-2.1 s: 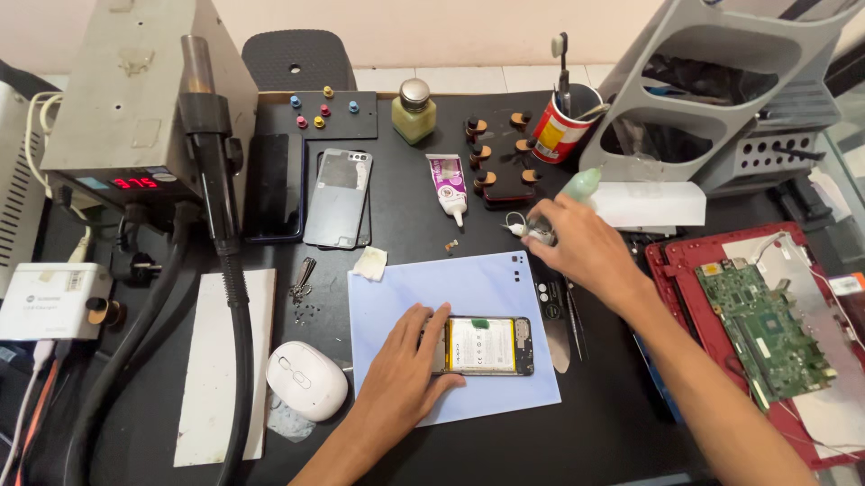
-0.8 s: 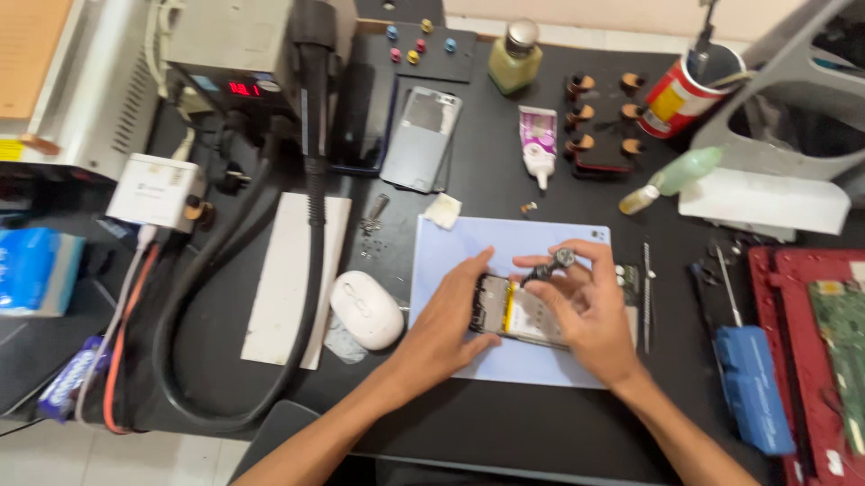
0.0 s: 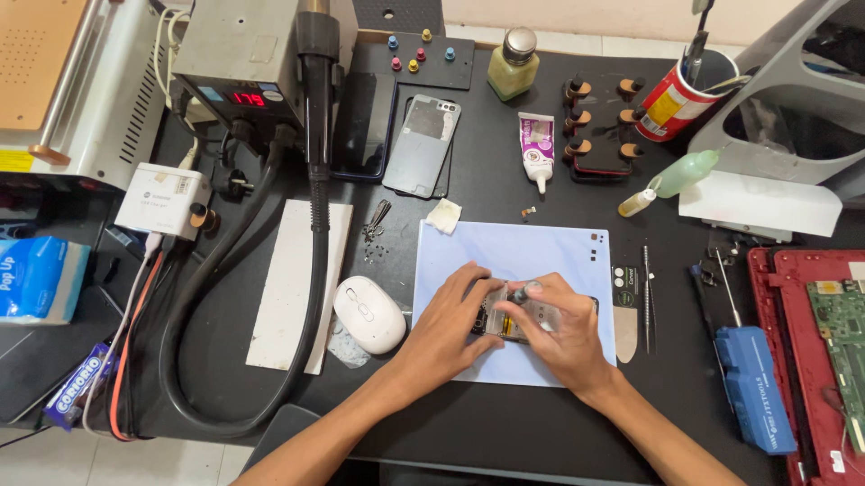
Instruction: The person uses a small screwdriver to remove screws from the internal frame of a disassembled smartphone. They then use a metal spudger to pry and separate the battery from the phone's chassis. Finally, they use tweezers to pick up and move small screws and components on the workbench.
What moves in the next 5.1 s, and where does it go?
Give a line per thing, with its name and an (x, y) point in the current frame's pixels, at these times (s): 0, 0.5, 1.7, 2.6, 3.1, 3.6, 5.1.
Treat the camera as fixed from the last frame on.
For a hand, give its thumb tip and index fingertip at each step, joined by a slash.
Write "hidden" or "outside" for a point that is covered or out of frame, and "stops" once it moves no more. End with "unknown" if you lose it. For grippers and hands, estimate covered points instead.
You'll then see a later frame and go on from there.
small black precision screwdriver: (516, 296) (511, 293) (515, 294) (518, 294) (520, 300) (521, 296) (572, 262)
left hand: (501, 348)/(498, 285) (502, 349)/(498, 283) (503, 330)/(501, 291) (497, 322)/(500, 301) (498, 323)/(500, 303) (498, 324)/(500, 304) (418, 179)/(429, 168)
right hand: (507, 312)/(530, 284) (519, 302)/(517, 290) (524, 311)/(529, 300) (528, 305)/(532, 292) (524, 312)/(534, 299) (527, 305)/(537, 289) (592, 262)/(610, 247)

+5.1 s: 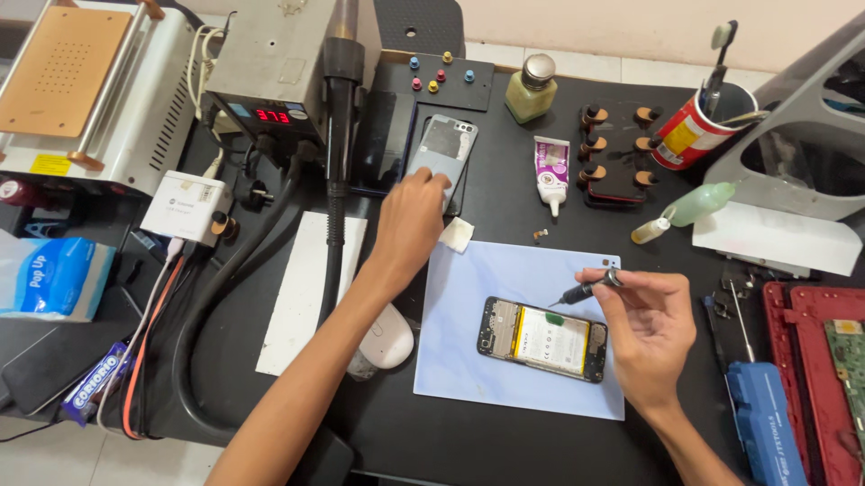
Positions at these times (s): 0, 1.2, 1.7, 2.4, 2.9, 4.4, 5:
small black precision screwdriver: (582, 290) (535, 297) (523, 295) stops
left hand: (432, 198)/(444, 188) (499, 365)/(494, 295) (501, 374)/(494, 299) (504, 376)/(497, 300) (504, 378)/(499, 301) (511, 325)/(508, 303) (510, 321)/(508, 304)
right hand: (602, 292)/(622, 278) (546, 305)/(560, 292) (526, 299)/(533, 289) (514, 305)/(530, 295) (516, 304)/(533, 298) (533, 301)/(536, 288) (535, 304)/(543, 292)

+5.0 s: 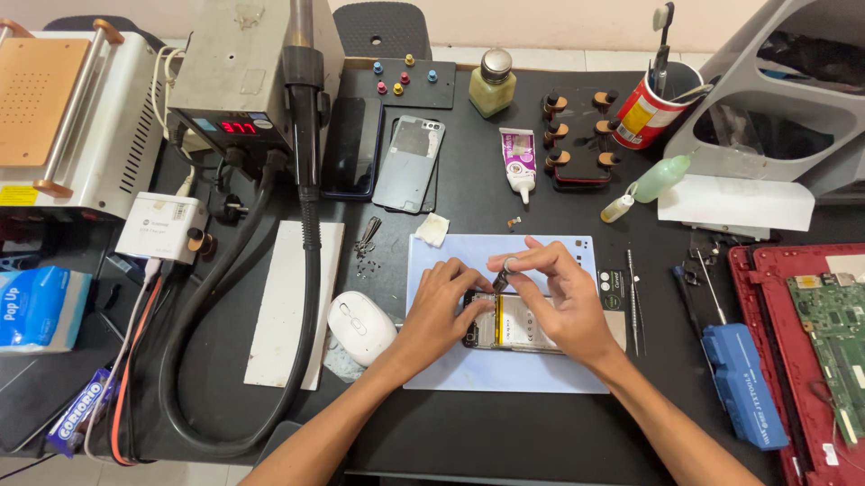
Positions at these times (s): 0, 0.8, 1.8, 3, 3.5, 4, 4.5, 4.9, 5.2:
small black precision screwdriver: (503, 278) (509, 276) (558, 256) (610, 298) (606, 300) (608, 300) (604, 304) (513, 312) (492, 310)
opened smartphone with exposed battery: (520, 323) (521, 325) (530, 316) (538, 316) (538, 313) (540, 312) (543, 305) (517, 304) (516, 306)
left hand: (490, 306)/(487, 290) (492, 309)/(488, 296) (408, 170)/(419, 166) (546, 354)/(548, 293) (573, 354)/(571, 297) (572, 355)/(572, 298) (537, 347)/(534, 276) (472, 343)/(464, 276) (474, 343)/(470, 283)
right hand: (511, 286)/(517, 273) (523, 279)/(527, 265) (575, 254)/(592, 242) (624, 305)/(642, 292) (622, 303)/(638, 290) (622, 304)/(638, 291) (617, 314)/(638, 302) (522, 320)/(534, 306) (496, 322)/(502, 309)

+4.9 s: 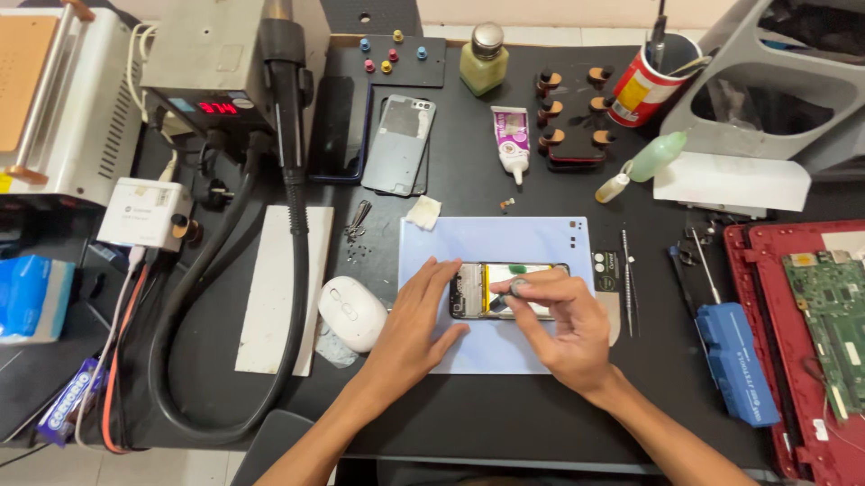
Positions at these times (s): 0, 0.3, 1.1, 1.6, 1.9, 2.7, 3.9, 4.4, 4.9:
small black precision screwdriver: (506, 298) (484, 296) (477, 298) (477, 295) (479, 303) (463, 304) (474, 299) (472, 304) (479, 292)
left hand: (465, 330)/(456, 262) (467, 330)/(462, 270) (463, 340)/(454, 278) (466, 324)/(463, 277) (466, 324)/(462, 279) (464, 323)/(464, 288) (465, 330)/(459, 306) stops
right hand: (515, 306)/(526, 292) (489, 309)/(494, 295) (479, 309)/(488, 296) (480, 308)/(480, 295) (475, 308)/(489, 295) (472, 314)/(469, 304) (475, 308)/(482, 295) (466, 324)/(478, 302) (493, 300)/(495, 286)

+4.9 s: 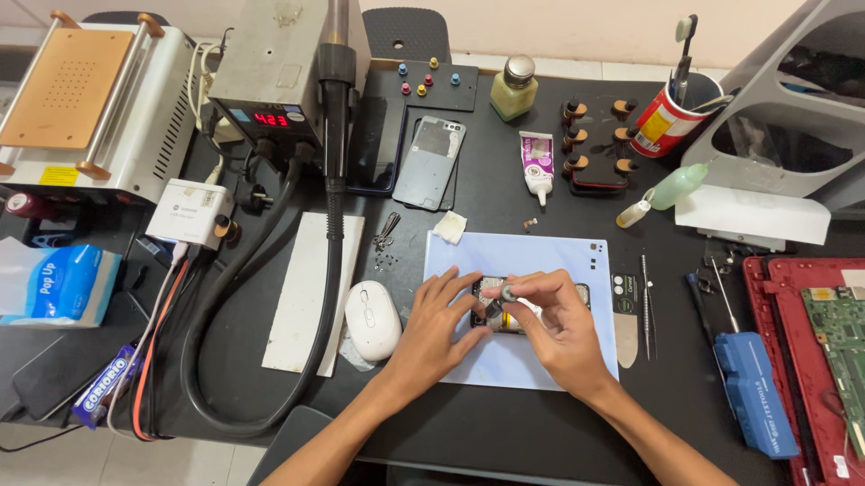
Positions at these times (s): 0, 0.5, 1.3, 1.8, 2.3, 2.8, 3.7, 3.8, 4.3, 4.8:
small black precision screwdriver: (499, 301) (572, 283) (621, 284) (613, 291) (608, 297) (616, 300) (609, 293) (606, 297) stops
left hand: (484, 334)/(475, 316) (446, 214)/(440, 214) (587, 327)/(590, 291) stops
right hand: (512, 309)/(515, 295) (590, 286)/(612, 272) (633, 290)/(650, 276) (625, 298)/(639, 282) (608, 305)/(630, 293) (600, 306)/(632, 302) (601, 310)/(627, 296) (596, 302)/(621, 295) (610, 310)/(619, 297) (606, 310)/(617, 296)

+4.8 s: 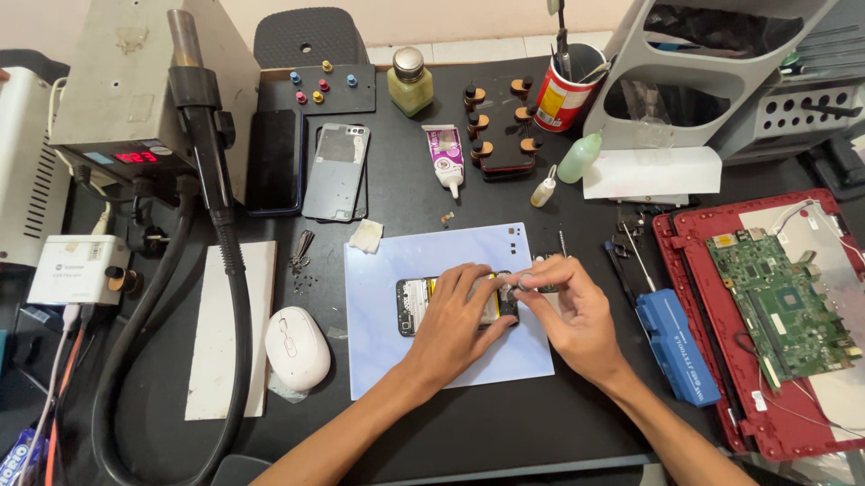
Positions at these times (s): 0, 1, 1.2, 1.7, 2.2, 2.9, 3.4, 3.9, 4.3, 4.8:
small black precision screwdriver: (516, 289) (551, 272) (548, 275) (492, 286) (402, 281) (395, 281) (381, 288) (381, 280) (386, 285) (383, 288)
left hand: (510, 323)/(501, 280) (476, 299)/(481, 283) (380, 233)/(387, 215) (339, 199)/(338, 184) (405, 339)/(360, 264) (408, 346)/(368, 262) (411, 344)/(371, 261) (410, 349)/(370, 262) (401, 332)/(376, 267) (393, 317)/(385, 289)
right hand: (521, 298)/(528, 284) (573, 276)/(598, 259) (568, 277)/(591, 262) (510, 290)/(529, 272) (414, 286)/(418, 269) (395, 289)/(406, 272) (382, 292)/(382, 281) (393, 299)/(392, 282) (386, 294)/(394, 279) (387, 304)/(394, 285)

